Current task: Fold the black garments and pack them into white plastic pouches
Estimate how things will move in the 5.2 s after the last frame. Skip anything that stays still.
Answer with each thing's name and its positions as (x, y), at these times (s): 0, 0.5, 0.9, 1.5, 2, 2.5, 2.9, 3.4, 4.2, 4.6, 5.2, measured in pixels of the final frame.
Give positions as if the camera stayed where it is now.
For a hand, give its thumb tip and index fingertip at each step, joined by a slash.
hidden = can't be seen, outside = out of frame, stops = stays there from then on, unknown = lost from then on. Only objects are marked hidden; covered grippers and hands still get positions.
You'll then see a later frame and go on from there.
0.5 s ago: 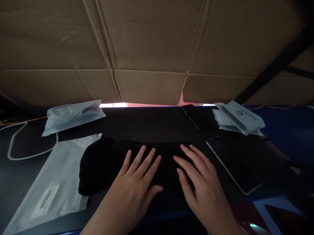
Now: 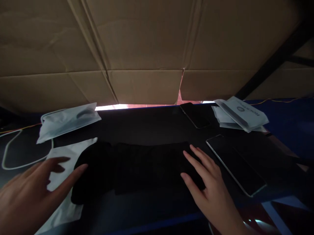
black garment: (140, 168) (154, 171) (161, 171) (159, 166) (165, 169) (168, 172) (163, 169) (159, 172) (165, 163) (165, 163) (154, 171)
white plastic pouch with barcode label: (61, 180) (61, 180) (61, 180) (61, 180) (61, 180) (61, 180) (61, 180) (66, 177) (114, 184) (113, 192) (123, 188)
right hand: (184, 173)/(184, 153) (182, 174)/(185, 152) (186, 172)/(187, 150) (196, 169)/(199, 147) (198, 168)/(198, 149) (193, 171)/(190, 152) (178, 182)/(168, 162) (182, 182)/(173, 161) (138, 184)/(135, 195) (147, 188)/(140, 193) (155, 182)/(147, 169)

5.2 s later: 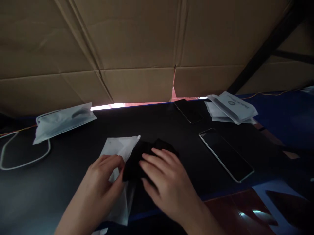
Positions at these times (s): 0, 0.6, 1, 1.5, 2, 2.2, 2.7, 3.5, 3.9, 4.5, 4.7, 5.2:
black garment: (147, 163) (148, 158) (147, 185) (151, 165) (143, 188) (144, 184) (136, 194) (128, 210) (131, 187) (134, 184) (137, 194) (143, 187)
white plastic pouch with barcode label: (117, 180) (120, 181) (118, 193) (126, 193) (118, 195) (120, 195) (118, 197) (119, 196) (124, 193) (125, 192) (129, 193) (131, 195)
left hand: (126, 165)/(122, 176) (130, 176)/(134, 176) (124, 180)/(130, 155) (134, 199)/(137, 158) (122, 182)/(126, 154) (129, 184)/(131, 155) (133, 212)/(134, 160) outside/(137, 168) (139, 196)/(134, 157) (140, 187)/(133, 155) (143, 202)/(134, 158) (140, 190)/(136, 156)
right hand: (147, 173)/(140, 162) (119, 198)/(110, 181) (151, 188)/(143, 171) (129, 204)/(121, 200) (147, 194)/(136, 177) (145, 190)/(135, 178) (132, 209)/(110, 191) (125, 196)/(119, 171) (139, 191)/(135, 167) (141, 189)/(136, 175) (135, 196)/(132, 173) (153, 194)/(143, 169)

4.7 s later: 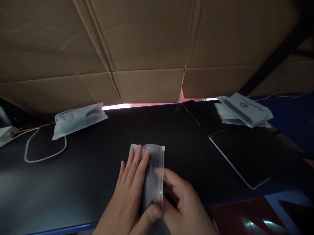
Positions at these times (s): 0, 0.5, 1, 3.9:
black garment: (150, 193) (154, 186) (147, 194) (104, 178)
white plastic pouch with barcode label: (146, 191) (147, 192) (144, 194) (97, 175)
left hand: (157, 201)/(148, 156) (152, 189)/(150, 155) (157, 146)/(159, 148) (116, 175)/(119, 150)
right hand: (148, 194)/(145, 171) (164, 194)/(154, 168) (171, 169)/(165, 160) (178, 173)/(174, 153)

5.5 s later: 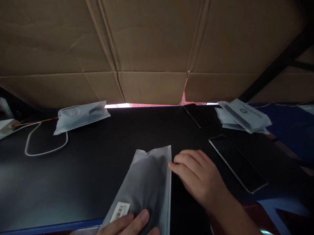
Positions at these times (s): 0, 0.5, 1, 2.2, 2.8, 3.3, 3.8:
black garment: hidden hidden (152, 184) (178, 165) (172, 169) (155, 173) (149, 168)
white plastic pouch with barcode label: (145, 193) (144, 191) (146, 184) (75, 176) (67, 177) stops
right hand: (177, 165)/(170, 169) (178, 148)/(173, 155) (172, 178)/(167, 168) (203, 161)/(198, 146) (197, 167)/(188, 149) (177, 189)/(176, 161) (214, 185)/(203, 186)

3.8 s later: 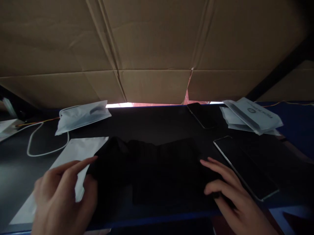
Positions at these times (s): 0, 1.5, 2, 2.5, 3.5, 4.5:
black garment: (150, 171) (160, 176) (161, 173) (162, 176) (159, 179) (171, 170)
left hand: (95, 175)/(96, 158) (152, 172)/(146, 137) (170, 217)/(169, 164) (143, 131)/(148, 130) (161, 175)/(170, 153) (160, 169)/(165, 155)
right hand: (219, 190)/(207, 191) (178, 164)/(173, 144) (182, 185)/(177, 157) (190, 131)/(181, 126) (196, 176)/(189, 156) (197, 172)/(192, 151)

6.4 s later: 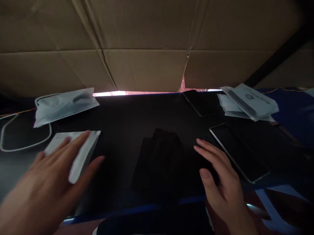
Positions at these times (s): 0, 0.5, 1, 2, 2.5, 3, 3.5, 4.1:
black garment: (158, 164) (158, 164) (158, 164) (167, 159) (153, 172) (153, 174) (153, 173) (156, 170)
white plastic pouch with barcode label: hidden (112, 162) (121, 167) (130, 163) (124, 183) (119, 186) (124, 185) (130, 184)
right hand: (199, 167)/(194, 148) (164, 189)/(145, 180) (148, 186)/(138, 187) (160, 175)/(152, 163) (143, 214)/(134, 191) (125, 230)/(127, 229) (127, 225)/(116, 213) (124, 200)/(114, 198)

